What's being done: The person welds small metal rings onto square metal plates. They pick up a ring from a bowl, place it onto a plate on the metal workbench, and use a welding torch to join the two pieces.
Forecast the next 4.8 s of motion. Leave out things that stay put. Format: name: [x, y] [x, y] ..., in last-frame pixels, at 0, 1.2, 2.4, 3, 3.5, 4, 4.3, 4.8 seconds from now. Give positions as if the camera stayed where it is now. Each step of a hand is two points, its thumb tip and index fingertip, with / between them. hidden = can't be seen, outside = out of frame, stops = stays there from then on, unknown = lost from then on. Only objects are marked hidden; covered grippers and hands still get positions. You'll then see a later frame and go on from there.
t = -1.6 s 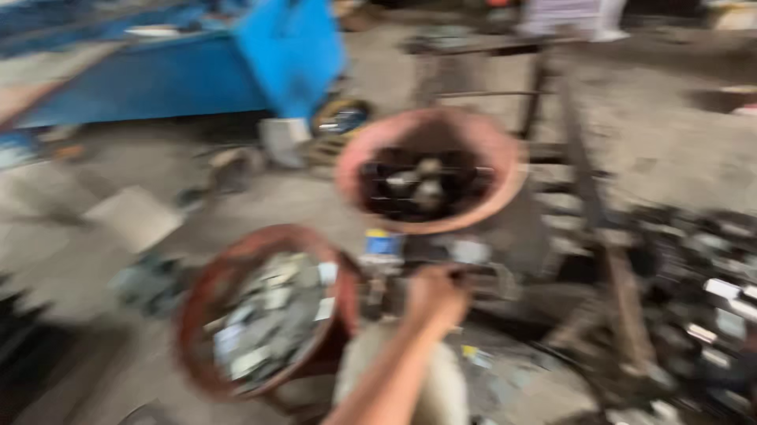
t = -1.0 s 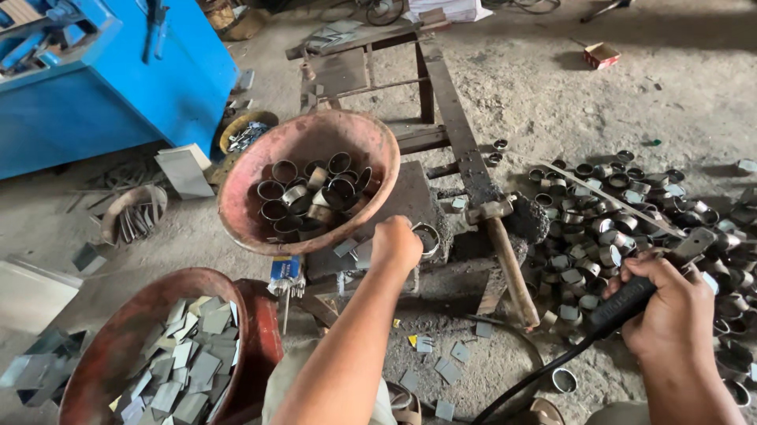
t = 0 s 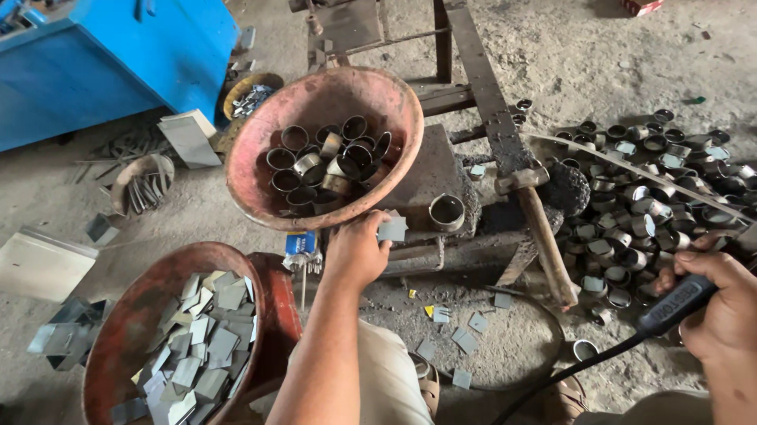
black welding electrode holder with rod: [704, 281] [699, 285] [653, 308] [649, 311] stops
small square metal plate: [392, 229] [446, 207] [448, 205] [448, 204] [450, 205] [451, 205] hidden hidden
left hand: [389, 244]/[387, 220] [454, 227]/[430, 205] [449, 230]/[438, 218] stops
right hand: [690, 262]/[698, 260] [643, 296]/[669, 281] [608, 320]/[641, 305] [606, 324]/[637, 312] [608, 322]/[638, 310] [607, 324]/[636, 293] [614, 327]/[643, 284] [608, 326]/[636, 306]

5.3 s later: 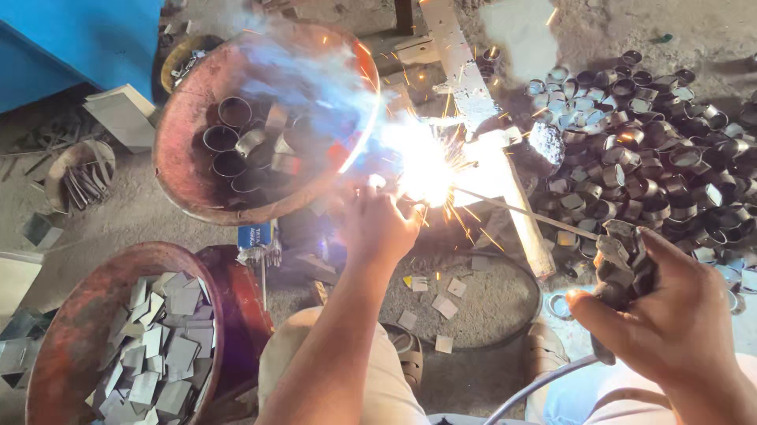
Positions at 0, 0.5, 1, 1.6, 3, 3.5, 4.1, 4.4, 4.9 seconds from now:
black welding electrode holder with rod: [622, 279] [622, 279] [592, 295] [585, 296] hidden hidden [690, 271] [696, 266] [688, 264]
short metal ring: [416, 190] [416, 190] [416, 190] hidden [523, 188] hidden hidden hidden hidden
small square metal plate: hidden [412, 182] [417, 186] hidden [518, 187] hidden hidden hidden hidden
short metal ring: hidden hidden hidden hidden hidden [270, 156] [352, 174] [413, 186] [416, 185]
left hand: [422, 204]/[405, 182] [395, 211]/[399, 178] [343, 193]/[340, 165] [338, 204]/[333, 173] [519, 218]/[534, 159] [276, 161]/[252, 135] [335, 189]/[339, 170] [415, 214]/[415, 194] [397, 224]/[382, 189]
right hand: [583, 302]/[609, 280] [578, 297]/[608, 282] [552, 314]/[576, 285] [550, 316]/[575, 295] unknown

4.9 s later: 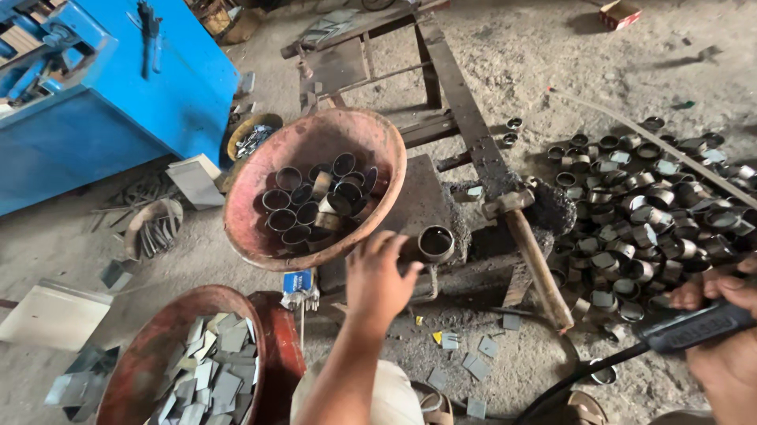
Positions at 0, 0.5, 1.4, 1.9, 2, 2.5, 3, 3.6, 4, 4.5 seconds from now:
black welding electrode holder with rod: [712, 321] [711, 323] [665, 310] [655, 322] [652, 323] [639, 329] [638, 326] [636, 320] [652, 321] [639, 325]
small square metal plate: hidden [386, 250] [435, 234] [434, 234] [435, 235] [433, 232] stops
left hand: [420, 272]/[406, 240] [389, 267]/[378, 249] [435, 252]/[421, 239] [439, 253]/[422, 233] [440, 253]/[425, 230] [441, 255]/[430, 242] [441, 263]/[430, 245] [448, 260]/[435, 235] [442, 259]/[436, 244] [442, 262]/[434, 246]
right hand: [725, 293]/[734, 290] [727, 295]/[727, 309] [622, 326]/[643, 306] [608, 339]/[639, 323] [605, 338]/[635, 325] [594, 342]/[630, 331] [593, 344]/[629, 329] [600, 349]/[633, 302] [604, 334]/[635, 319] [599, 342]/[631, 323]

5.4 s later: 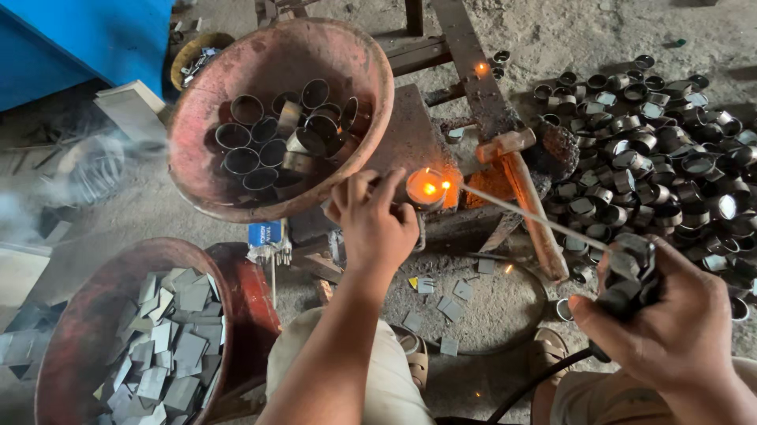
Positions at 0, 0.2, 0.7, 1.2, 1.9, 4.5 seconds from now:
black welding electrode holder with rod: [626, 287] [609, 294] [593, 295] [587, 292] [683, 276] hidden
left hand: [401, 208]/[402, 175] [373, 200]/[375, 169] [369, 198]/[368, 168] [360, 195]/[362, 167] [432, 217]/[431, 154] [332, 189]/[336, 157]
right hand: [581, 300]/[609, 284] [567, 312]/[594, 287] [553, 312]/[576, 272] [551, 310]/[573, 284] [622, 277]/[642, 270] [679, 226]/[689, 221]

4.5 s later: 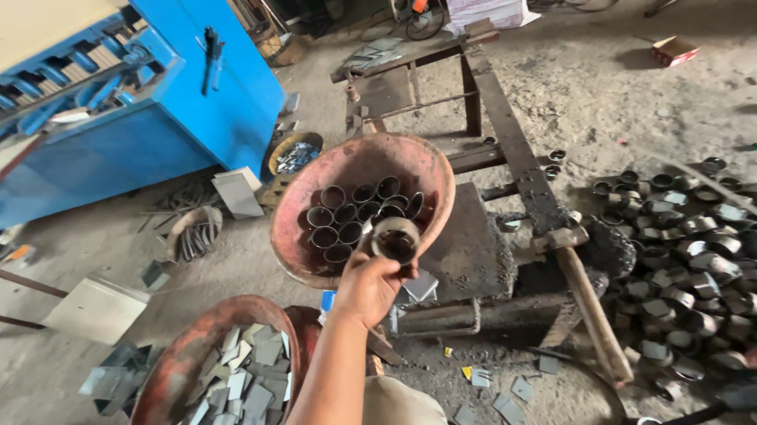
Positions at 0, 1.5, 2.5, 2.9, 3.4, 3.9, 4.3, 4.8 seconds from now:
black welding electrode holder with rod: hidden outside outside outside [743, 389] [705, 383] [695, 383] [694, 382]
short metal ring: [395, 241] [484, 265] stops
small square metal plate: hidden [429, 276] [422, 267] [480, 262] stops
left hand: [392, 262]/[397, 232] [444, 279]/[429, 262] [423, 283]/[408, 266] [479, 282]/[468, 271] [478, 283]/[465, 261] [479, 278]/[470, 258] [482, 284]/[473, 266] [484, 286]/[473, 267]
right hand: [756, 334]/outside outside outside [691, 364]/[726, 347] [678, 403]/[716, 382] [653, 396]/[691, 375] [644, 400]/[684, 380] [644, 400]/[688, 382]

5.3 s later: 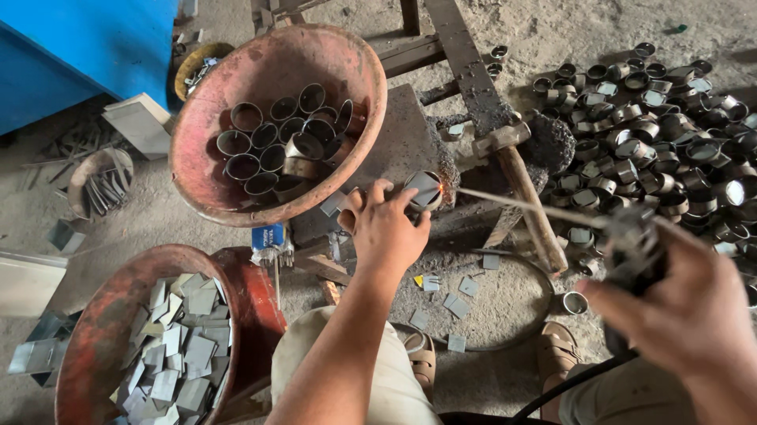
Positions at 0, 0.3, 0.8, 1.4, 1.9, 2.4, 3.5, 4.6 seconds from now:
black welding electrode holder with rod: [630, 269] [664, 248] [665, 251] [642, 254] [707, 271] [594, 342] [576, 329] [556, 335]
left hand: [425, 219]/[414, 197] [425, 222]/[415, 197] [422, 222]/[415, 196] [422, 222]/[416, 194] [421, 220]/[415, 191] [422, 221]/[415, 194] [419, 208]/[412, 183] [357, 195]/[348, 165]
right hand: [591, 284]/[629, 272] [629, 237]/[639, 218] [642, 224]/[634, 220] [602, 281]/[626, 248] [686, 262]/[703, 245] [565, 340]/[590, 309] [549, 342]/[571, 313] [527, 336]/[552, 307]

